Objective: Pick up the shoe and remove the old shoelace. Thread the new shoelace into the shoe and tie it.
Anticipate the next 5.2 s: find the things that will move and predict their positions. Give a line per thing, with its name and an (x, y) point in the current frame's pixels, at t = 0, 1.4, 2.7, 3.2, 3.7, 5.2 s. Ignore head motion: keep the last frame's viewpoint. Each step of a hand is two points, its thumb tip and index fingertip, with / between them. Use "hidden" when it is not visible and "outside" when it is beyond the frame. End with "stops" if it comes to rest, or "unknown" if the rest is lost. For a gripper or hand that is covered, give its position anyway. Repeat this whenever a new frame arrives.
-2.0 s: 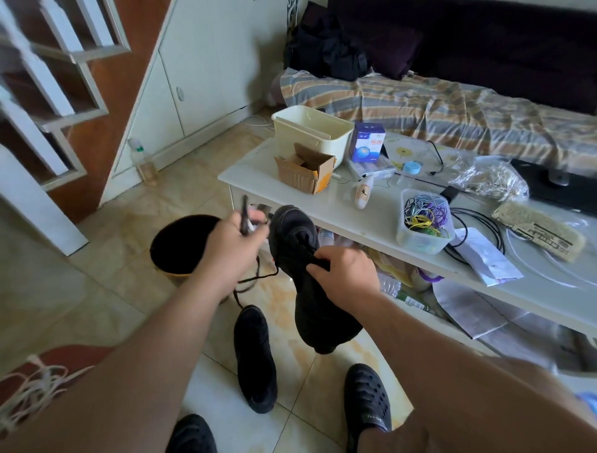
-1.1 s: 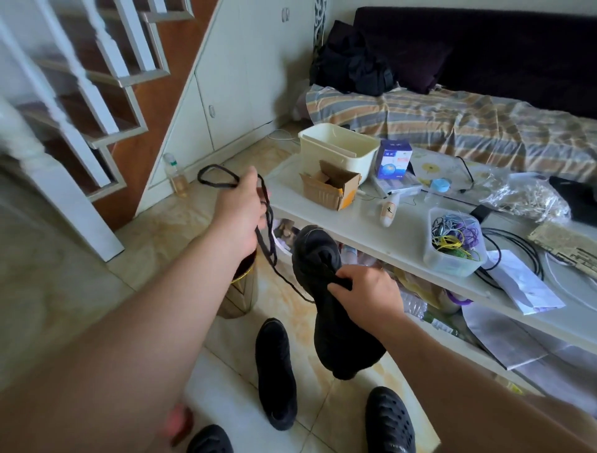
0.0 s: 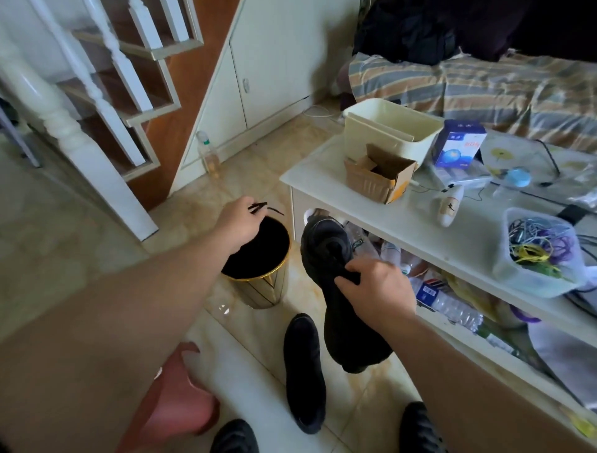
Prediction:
black shoe: (343, 297) (354, 404) stops
white shoelace: hidden (93, 392) (357, 277) (257, 340) (341, 331) (298, 368)
white shoelace: (99, 388) (99, 388) hidden (156, 435) hidden (234, 403)
left hand: (264, 207)/(258, 204) (155, 398)/(159, 370) (325, 286)/(332, 297) (235, 324)/(227, 353) (361, 360)/(357, 364) (249, 348)/(258, 339)
right hand: (338, 275)/(343, 268) (341, 394)/(351, 394) (392, 261)/(379, 278) (532, 262)/(529, 278) (352, 338)/(347, 351) (281, 343)/(281, 344)

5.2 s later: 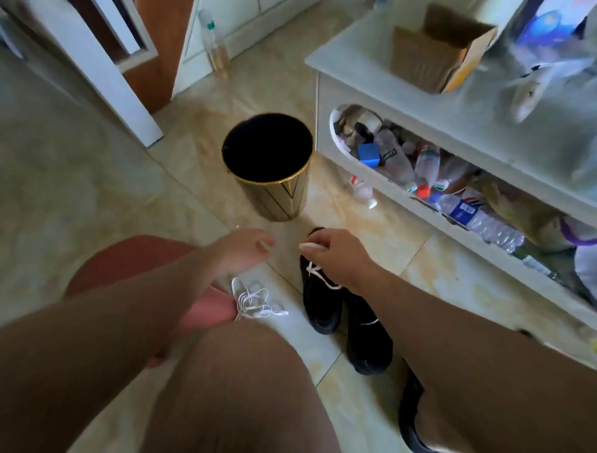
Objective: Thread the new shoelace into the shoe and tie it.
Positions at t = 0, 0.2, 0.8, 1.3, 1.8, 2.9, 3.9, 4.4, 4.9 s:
white shoelace: (319, 274) (308, 294) (296, 293) (312, 289) (294, 287) (340, 300) (342, 300) (296, 297) (322, 306)
white shoelace: (254, 301) (265, 304) (245, 294) (85, 308) (152, 298) (138, 300) (137, 303) (121, 285) (144, 302)
left hand: (268, 251)/(277, 244) (266, 299)/(269, 292) (243, 270)/(243, 264) outside (119, 302)/(124, 290) (238, 292)/(237, 292) (242, 277)/(247, 272) (87, 226)/(94, 218) (127, 277)/(118, 260)
right hand: (304, 246)/(303, 247) (287, 270)/(285, 265) (285, 272)/(279, 269) (274, 243)/(266, 236) (272, 265)/(264, 261) (280, 290)/(274, 287) (286, 289)/(280, 285) (287, 270)/(283, 266) (310, 269)/(305, 264)

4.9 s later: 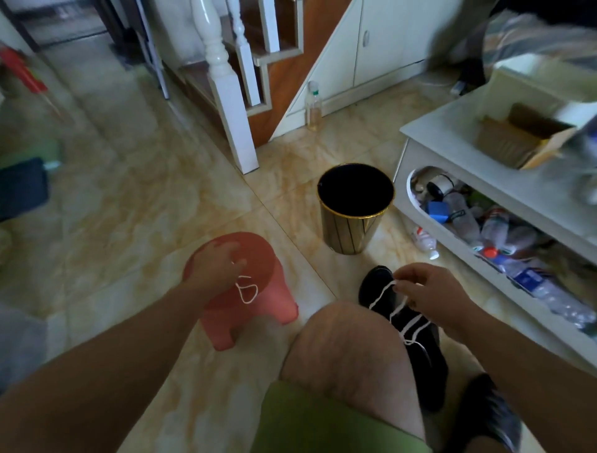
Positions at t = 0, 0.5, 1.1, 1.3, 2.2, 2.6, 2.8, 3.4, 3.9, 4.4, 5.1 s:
black shoe: (429, 369) (429, 369) (429, 369) (429, 369) (419, 360) (450, 283) (479, 238) (512, 195) (525, 200) (526, 189) (563, 214)
white shoelace: (403, 318) (528, 272) (499, 331) (481, 345) (459, 346) (476, 345) (497, 344) outside (593, 326) (571, 318) (550, 336)
white shoelace: (245, 288) (239, 283) (232, 278) stops
left hand: (248, 262)/(239, 250) (491, 254)/(472, 264) (485, 283)/(499, 295) (466, 311)/(477, 306) (414, 352)/(403, 342) (444, 266)/(442, 263) (476, 212)/(468, 212) (490, 179)/(501, 183) (500, 163)/(510, 163) (499, 161)/(514, 163) (560, 190)/(565, 201)
right hand: (397, 286)/(394, 280) (566, 229)/(552, 219) (517, 312)/(493, 303) (504, 320)/(490, 289) (474, 344)/(473, 353) (474, 294)/(465, 290) (510, 248)/(496, 250) outside outside outside outside

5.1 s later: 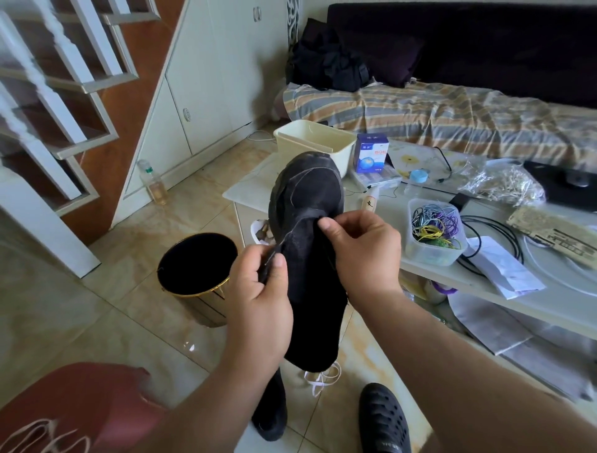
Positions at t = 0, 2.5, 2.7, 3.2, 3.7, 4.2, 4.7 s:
black shoe: (306, 262) (290, 366) (270, 369) (271, 356) (294, 273) (300, 258) (307, 264)
white shoelace: (322, 376) (323, 341) (299, 338) (294, 342) (317, 362) (320, 293) (323, 363)
left hand: (276, 255)/(285, 261) (294, 310)/(285, 325) (256, 318)/(273, 292) (259, 313)/(269, 288) (292, 258)/(286, 248) (293, 243)/(291, 227) (302, 244)/(300, 232)
right hand: (321, 217)/(331, 227) (266, 243)/(266, 247) (283, 239)/(282, 242) (281, 251)/(279, 254) (308, 253)/(304, 258) (301, 245)/(295, 243) (310, 244)/(318, 238)

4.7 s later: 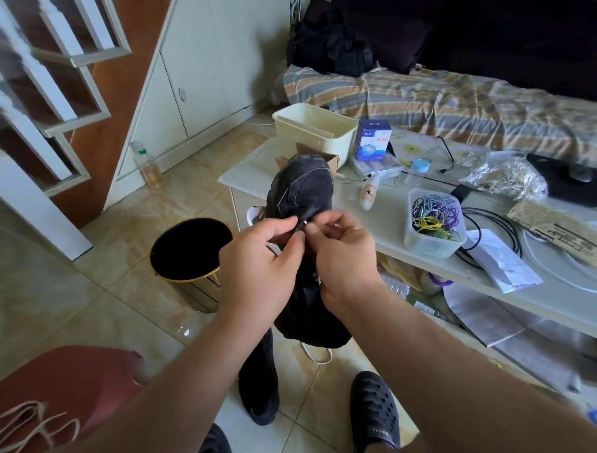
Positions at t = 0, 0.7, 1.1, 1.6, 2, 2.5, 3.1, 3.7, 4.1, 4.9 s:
black shoe: (304, 252) (304, 269) (293, 333) (295, 346) (304, 325) (327, 317) (331, 306) (306, 298) (296, 301) (304, 365)
white shoelace: (317, 353) (298, 298) (310, 303) (287, 282) (295, 291) (278, 274) (277, 266) (299, 257) (295, 260) (317, 300)
left hand: (299, 231)/(297, 218) (289, 245)/(288, 246) (287, 291)/(294, 291) (277, 315)/(287, 302) (281, 299)/(260, 296) (258, 257)/(258, 259) (272, 260)/(279, 274) (290, 268)/(258, 259) (267, 266)/(256, 282) (293, 322)/(294, 338)
right hand: (308, 231)/(316, 225) (298, 228)/(289, 229) (325, 164)/(326, 175) (293, 216)/(292, 219) (315, 308)/(327, 302) (327, 270)/(329, 262) (336, 260)/(342, 268) (325, 267)/(327, 269) (312, 279)/(317, 285) (318, 232)/(313, 230)

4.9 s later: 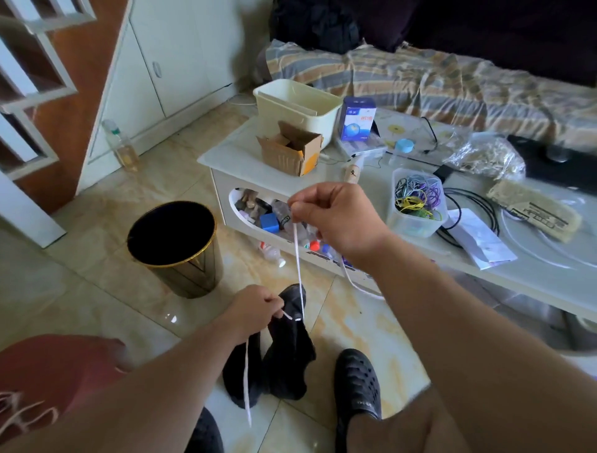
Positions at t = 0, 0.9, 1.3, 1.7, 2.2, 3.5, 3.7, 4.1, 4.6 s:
black shoe: (289, 346) (281, 343) (282, 344) (283, 339) (283, 339) (282, 336) (287, 335) (303, 278) (290, 234)
white shoelace: (299, 280) (282, 292) (286, 290) (277, 310) (282, 305) (281, 307) (283, 303) (292, 228) (270, 171)
left hand: (276, 303)/(277, 319) (262, 197)/(281, 165) (252, 140)/(277, 158) (268, 205)/(274, 215) (270, 304)/(268, 296) (276, 325)/(266, 317) (271, 318)/(271, 323) (282, 242)/(295, 243) (251, 183)/(261, 176)
right hand: (298, 210)/(293, 209) (333, 189)/(308, 161) (309, 150)/(305, 174) (290, 216)/(292, 233) (300, 308)/(300, 311) (303, 307)/(298, 314) (297, 299)/(293, 305) (305, 236)/(301, 242) (278, 189)/(278, 190)

